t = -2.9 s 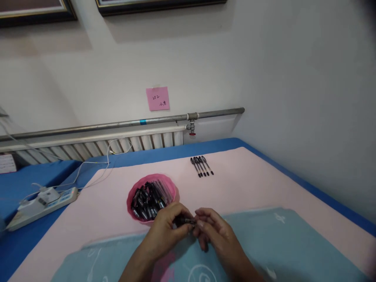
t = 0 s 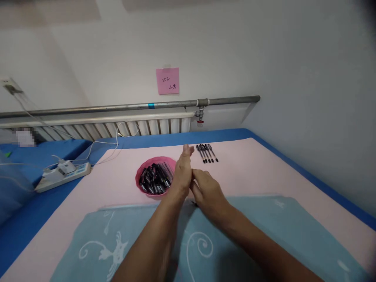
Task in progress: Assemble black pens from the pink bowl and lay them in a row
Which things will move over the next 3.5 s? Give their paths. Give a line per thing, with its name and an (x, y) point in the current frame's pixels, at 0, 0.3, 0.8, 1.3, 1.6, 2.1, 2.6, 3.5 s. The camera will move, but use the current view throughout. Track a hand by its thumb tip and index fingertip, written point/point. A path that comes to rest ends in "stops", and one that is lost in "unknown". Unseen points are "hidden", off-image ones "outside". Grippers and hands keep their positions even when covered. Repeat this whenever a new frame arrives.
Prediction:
black and clear pen cap: (204, 167) (203, 167) (205, 167) (215, 165) (215, 165) (213, 165) (215, 165) (216, 167)
left hand: (179, 145)/(190, 147) (179, 156)/(182, 155) (200, 176)/(196, 175) (196, 173)/(193, 172) (197, 175)/(193, 173) (196, 175)/(192, 173) (196, 177)/(192, 174) (157, 165)/(157, 163)
right hand: (196, 174)/(194, 172) (204, 162)/(203, 157) (205, 164)/(206, 158) (218, 160)/(216, 156) (217, 162)/(216, 157) (216, 163)/(214, 158) stops

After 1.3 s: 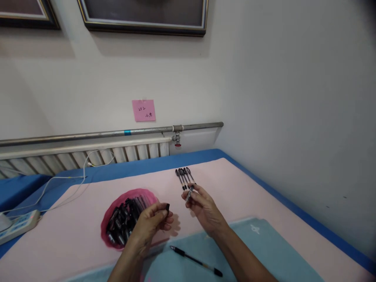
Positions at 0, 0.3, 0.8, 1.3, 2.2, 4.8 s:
black and clear pen cap: (189, 196) (190, 195) (188, 196) (190, 195) (190, 198) (175, 228)
left hand: (170, 209)/(168, 206) (171, 211)/(169, 207) (170, 211)/(168, 208) (171, 213)/(167, 209) (129, 202)/(129, 199) (180, 228)/(177, 227)

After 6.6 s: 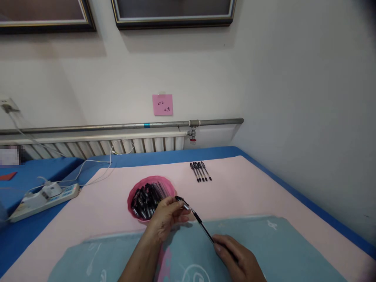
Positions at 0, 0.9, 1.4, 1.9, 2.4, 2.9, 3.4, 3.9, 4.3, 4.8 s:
black pen: (209, 236) (210, 214) (214, 170) (209, 171) stops
black and clear pen cap: (183, 203) (200, 197) (211, 164) (206, 164) stops
clear pen barrel: hidden hidden hidden hidden hidden hidden hidden hidden (168, 171) (177, 166)
thin black pen refill: hidden hidden hidden hidden hidden hidden hidden hidden (167, 182) (175, 179)
left hand: (185, 200)/(182, 201) (193, 203)/(191, 201) (199, 204)/(197, 208) (199, 206)/(198, 209) (129, 184)/(130, 182) (137, 191)/(138, 191) (154, 190)/(153, 190) (151, 193)/(151, 194) (153, 185)/(152, 187) (155, 184)/(155, 186)
right hand: (216, 243)/(209, 242) (218, 221)/(213, 220) (215, 175)/(217, 175) (212, 170)/(213, 169) (210, 178)/(206, 177) (197, 191)/(194, 192) (188, 193)/(184, 194) (161, 193)/(158, 193) (168, 175)/(165, 177) (174, 170)/(174, 168)

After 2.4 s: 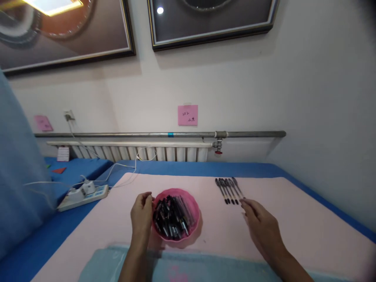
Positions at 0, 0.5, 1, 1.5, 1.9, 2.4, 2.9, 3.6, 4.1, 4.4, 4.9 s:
thin black pen refill: hidden hidden hidden hidden (176, 192) (180, 197) (185, 202) (184, 205) (184, 204) (176, 198) (158, 195)
clear pen barrel: hidden hidden hidden hidden (192, 186) (203, 183) (202, 186) (198, 189) (192, 194) (177, 193) (157, 189)
thin black pen refill: hidden hidden hidden hidden (191, 199) (200, 198) (200, 197) (201, 199) (202, 198) (202, 198) (200, 185)
left hand: (153, 195)/(153, 193) (159, 203)/(160, 203) (176, 206)/(174, 204) (172, 208)/(172, 208) (176, 200)/(174, 202) (179, 200)/(178, 201) (185, 204)/(182, 208) (185, 200)/(180, 209) (183, 198)/(180, 208) (178, 197)/(177, 203) (160, 194)/(160, 193)
right hand: (243, 202)/(238, 200) (228, 218)/(223, 218) (217, 218)/(212, 218) (183, 210)/(180, 209) (193, 192)/(189, 193) (200, 187)/(200, 185) (203, 184)/(205, 186) (199, 189)/(200, 190) (191, 196)/(192, 198) (205, 191)/(200, 189) (197, 194)/(194, 193)

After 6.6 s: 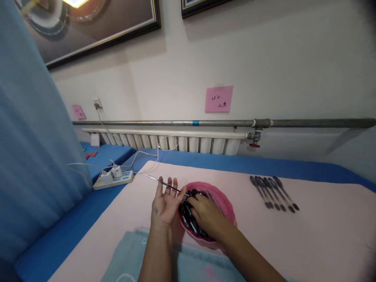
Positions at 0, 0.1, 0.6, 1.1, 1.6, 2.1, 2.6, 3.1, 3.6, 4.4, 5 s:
thin black pen refill: (173, 188) (176, 189) (181, 195) (184, 186) (192, 187) (200, 188) (218, 198) (218, 198) (217, 199) (217, 198) (213, 198)
clear pen barrel: (167, 184) (171, 186) (175, 189) (181, 182) (190, 182) (200, 183) (219, 193) (219, 193) (219, 193) (218, 193) (214, 194)
small black pen end plug: hidden hidden hidden hidden (211, 187) (209, 194) (231, 172) (227, 174) (227, 175) (221, 176) (215, 177)
left hand: (162, 180)/(163, 178) (166, 182)/(167, 179) (174, 184)/(174, 181) (185, 186)/(186, 183) (194, 189)/(194, 188) (208, 192)/(204, 195) (222, 203)/(217, 207) (222, 203)/(219, 202) (221, 202)/(218, 205) (220, 202)/(217, 205) (217, 199)/(215, 201)
right hand: (194, 206)/(188, 205) (194, 205)/(188, 204) (199, 213)/(193, 211) (200, 211)/(192, 205) (217, 185)/(210, 187) (219, 198)/(208, 202) (233, 172)/(232, 167) (227, 175)/(225, 172) (226, 176)/(226, 173) (221, 179)/(220, 174) (215, 179)/(212, 185)

